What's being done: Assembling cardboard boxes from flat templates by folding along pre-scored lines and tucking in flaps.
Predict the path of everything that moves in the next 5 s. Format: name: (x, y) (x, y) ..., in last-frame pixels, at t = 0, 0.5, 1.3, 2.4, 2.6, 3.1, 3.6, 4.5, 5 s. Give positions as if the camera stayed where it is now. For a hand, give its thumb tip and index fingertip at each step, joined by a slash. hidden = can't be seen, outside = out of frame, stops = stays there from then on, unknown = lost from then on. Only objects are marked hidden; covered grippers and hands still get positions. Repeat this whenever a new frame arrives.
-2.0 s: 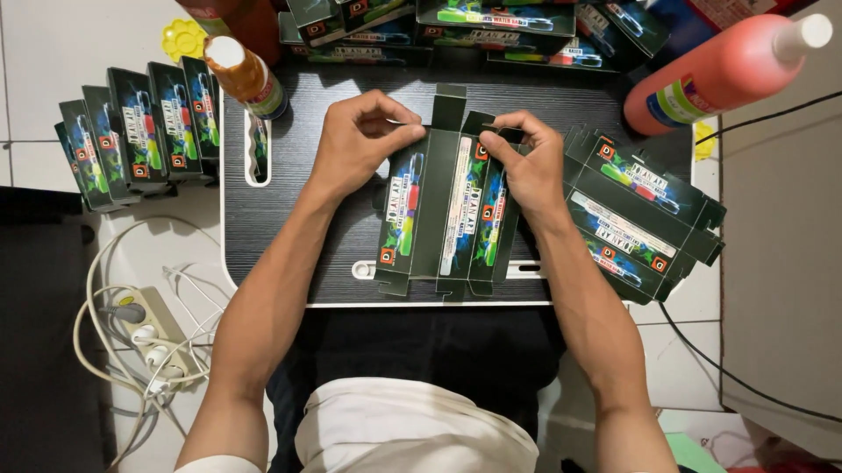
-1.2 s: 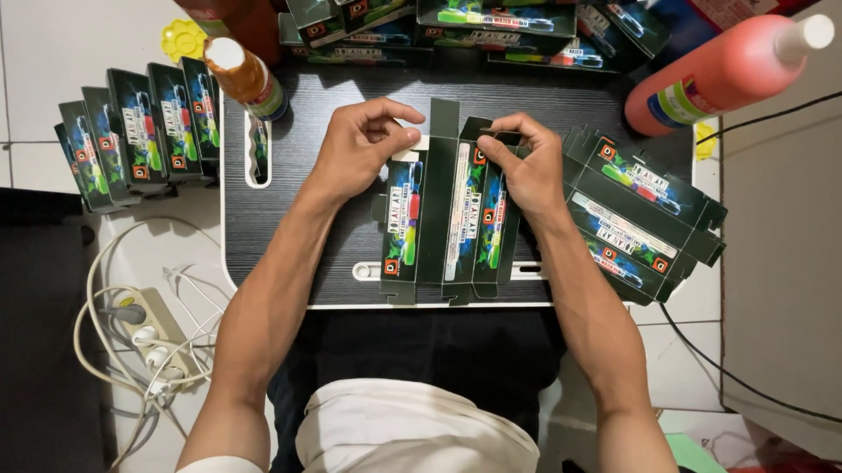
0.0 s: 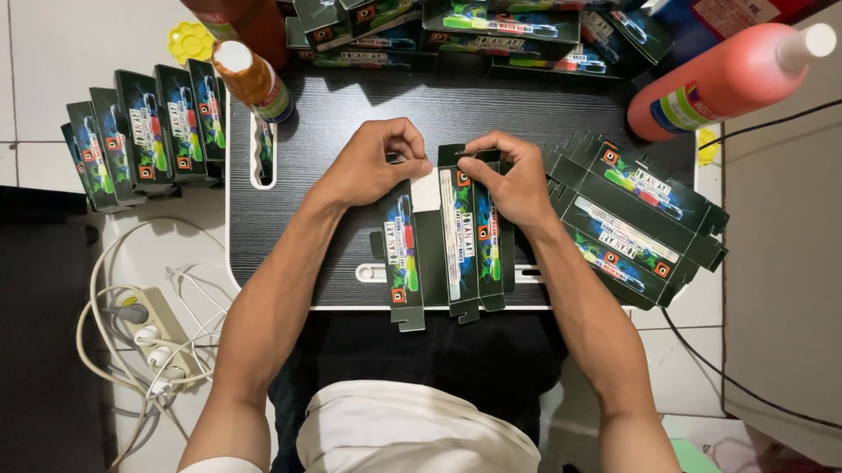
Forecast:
dark green printed cardboard box template: (442, 236) (445, 232) (443, 232) (474, 188) (459, 201) (519, 193) (465, 161) (448, 165) (434, 176)
left hand: (427, 172)/(425, 157) (417, 169)/(425, 147) (428, 134)/(435, 126) (445, 151)/(458, 127) (465, 205)/(484, 177) (479, 168)/(470, 152) (441, 138)/(418, 146) (451, 156)/(455, 129) (449, 141)/(456, 117)
right hand: (457, 163)/(462, 150) (462, 157)/(468, 143) (460, 157)/(465, 140) (518, 116)/(520, 115) (519, 119)/(524, 121) (531, 110)/(535, 84) (495, 134)/(507, 130) (456, 133)/(463, 137) (482, 144)/(461, 116)

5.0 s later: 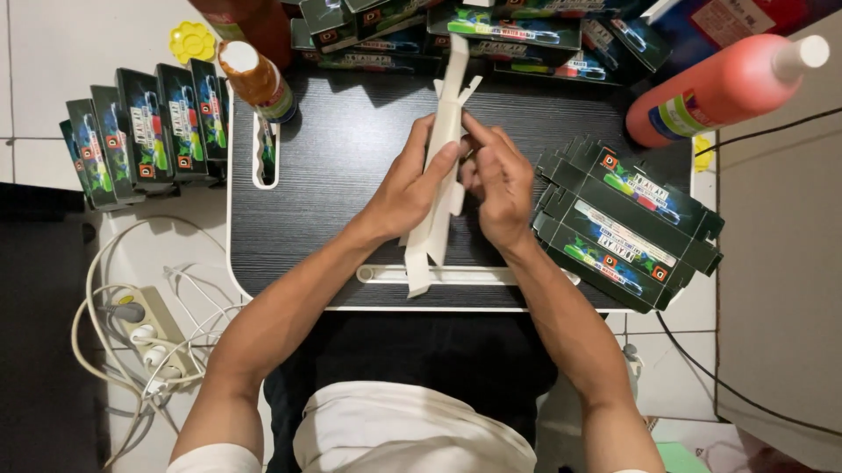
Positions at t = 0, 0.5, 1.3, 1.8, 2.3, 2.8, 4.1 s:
dark green printed cardboard box template: (438, 177) (469, 188) (494, 173) (463, 183) (468, 179) (462, 188) (468, 195)
left hand: (454, 144)/(461, 120) (492, 211)/(486, 204) (454, 278)/(479, 224) (478, 207)/(461, 167) (461, 164)/(437, 157) (452, 162)/(459, 115) (474, 229)/(450, 174)
right hand: (486, 147)/(466, 120) (498, 117)/(505, 115) (553, 105)/(537, 108) (500, 120)/(513, 101) (497, 130)/(528, 92) (489, 135)/(521, 95) (486, 152)/(478, 147)

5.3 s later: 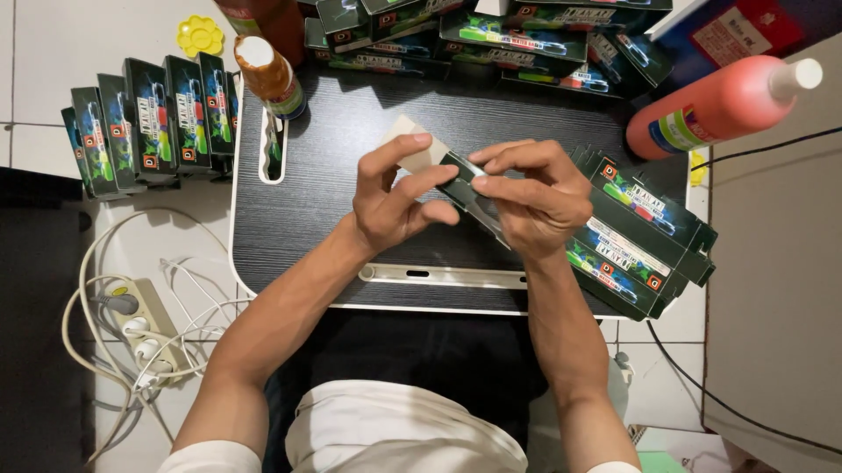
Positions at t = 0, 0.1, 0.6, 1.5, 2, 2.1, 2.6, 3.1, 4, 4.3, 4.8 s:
dark green printed cardboard box template: (466, 191) (473, 188) (469, 187) (509, 169) (504, 81) (497, 81) (481, 75) (471, 74) (465, 84) (446, 90) (444, 88)
left hand: (459, 219)/(457, 167) (473, 220)/(462, 167) (468, 192)/(466, 167) (468, 223)/(458, 216) (461, 168)/(446, 159) (458, 159)/(440, 151) (451, 153)/(442, 150) (449, 151)/(443, 148) (374, 120)/(406, 87) (365, 103)/(423, 127) (358, 108)/(424, 125)
right hand: (479, 170)/(478, 188) (487, 162)/(488, 179) (473, 157)/(470, 174) (494, 178)/(508, 177) (465, 197)/(469, 178) (468, 174)/(468, 172) (478, 147)/(478, 153) (468, 157)/(464, 147) (430, 177)/(427, 178) (420, 171)/(414, 185) (426, 179)/(405, 181)

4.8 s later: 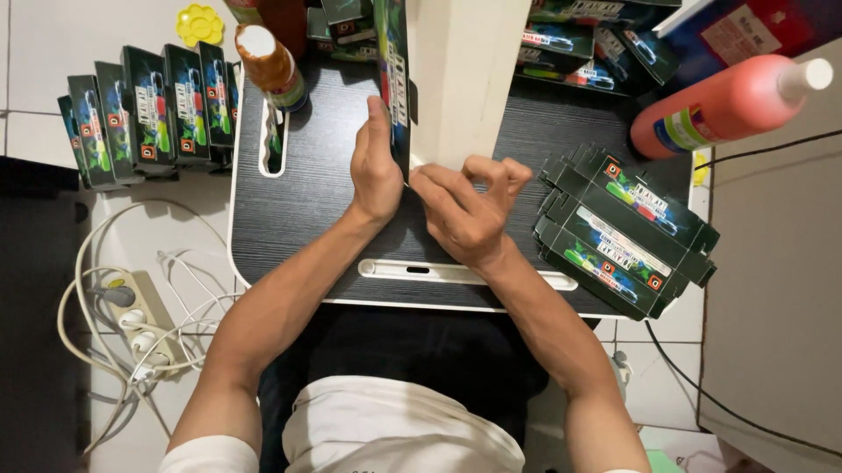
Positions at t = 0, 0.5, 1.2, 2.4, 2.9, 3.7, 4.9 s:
dark green printed cardboard box template: (447, 79) (423, 80) (434, 80) (494, 158) (470, 175) (456, 171) (455, 174)
left hand: (359, 99)/(426, 117) (352, 102)/(403, 81) (351, 112)/(412, 128) (464, 160)/(439, 71) (468, 172)/(444, 98) (402, 126)/(419, 84) (409, 126)/(413, 143)
right hand: (428, 173)/(406, 174) (420, 170)/(425, 166) (417, 178)/(412, 179) (511, 130)/(531, 81) (480, 149)/(487, 105) (475, 154)/(479, 117) (460, 166)/(470, 151)

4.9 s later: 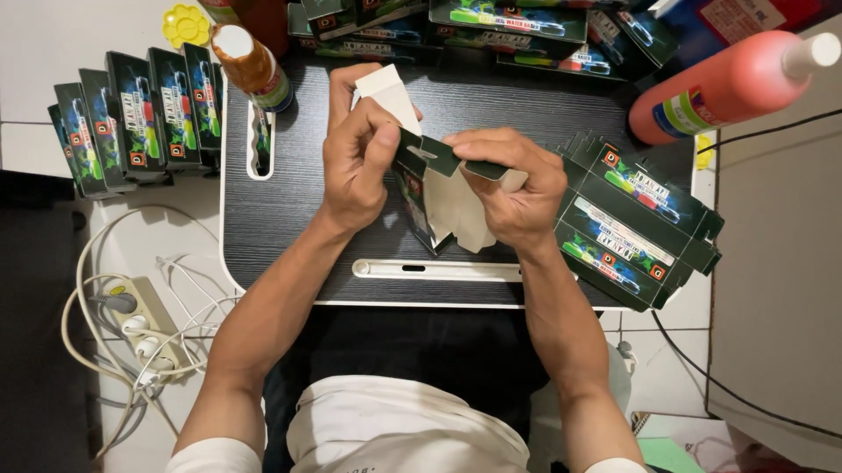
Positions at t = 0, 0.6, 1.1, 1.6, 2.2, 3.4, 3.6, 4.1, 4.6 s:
dark green printed cardboard box template: (445, 177) (458, 175) (457, 175) (450, 183) (454, 216) (414, 236) (413, 237) (412, 227) (406, 225)
left hand: (396, 130)/(402, 147) (454, 176)/(431, 127) (467, 195)/(437, 139) (438, 180)/(444, 139) (446, 161)/(441, 104) (439, 133)/(445, 141) (440, 135)/(441, 147) (436, 127)/(433, 138) (434, 128)/(431, 140)
right hand: (450, 169)/(459, 153) (463, 177)/(473, 142) (474, 164)/(478, 169) (465, 167)/(468, 174) (467, 148)/(476, 148) (456, 170)/(459, 145) (455, 168)/(460, 143) (454, 160)/(457, 143) (450, 153)/(453, 141)

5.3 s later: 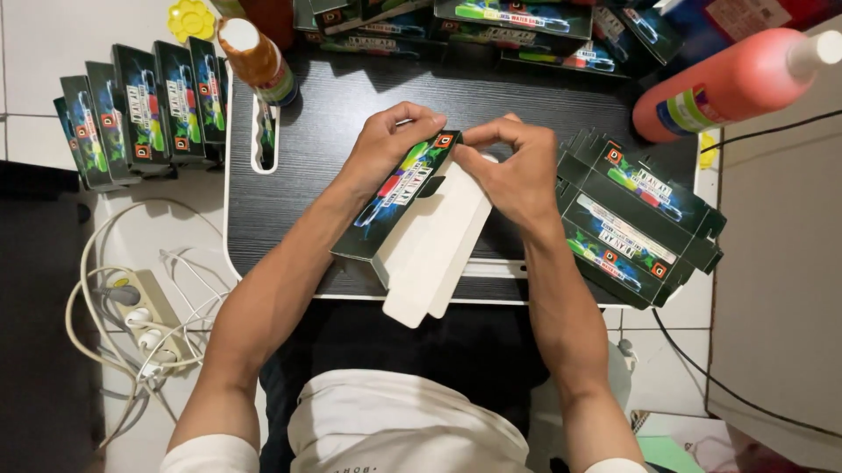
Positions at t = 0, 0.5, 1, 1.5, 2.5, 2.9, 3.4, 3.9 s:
dark green printed cardboard box template: (414, 221) (442, 187) (472, 142) (461, 147) (459, 131) (461, 136) (465, 131) (469, 124)
left hand: (439, 125)/(438, 123) (415, 94)/(428, 107) (403, 126)/(398, 104) (392, 139)/(397, 124) (437, 119)/(404, 70) (405, 97)/(398, 82) (397, 102)/(382, 108) (407, 110)/(400, 104)
right hand: (455, 151)/(459, 143) (506, 128)/(514, 118) (553, 121)/(558, 122) (534, 124)/(536, 123) (491, 170)/(499, 118) (508, 141)/(509, 119) (537, 132)/(549, 120) (535, 119)/(544, 114)

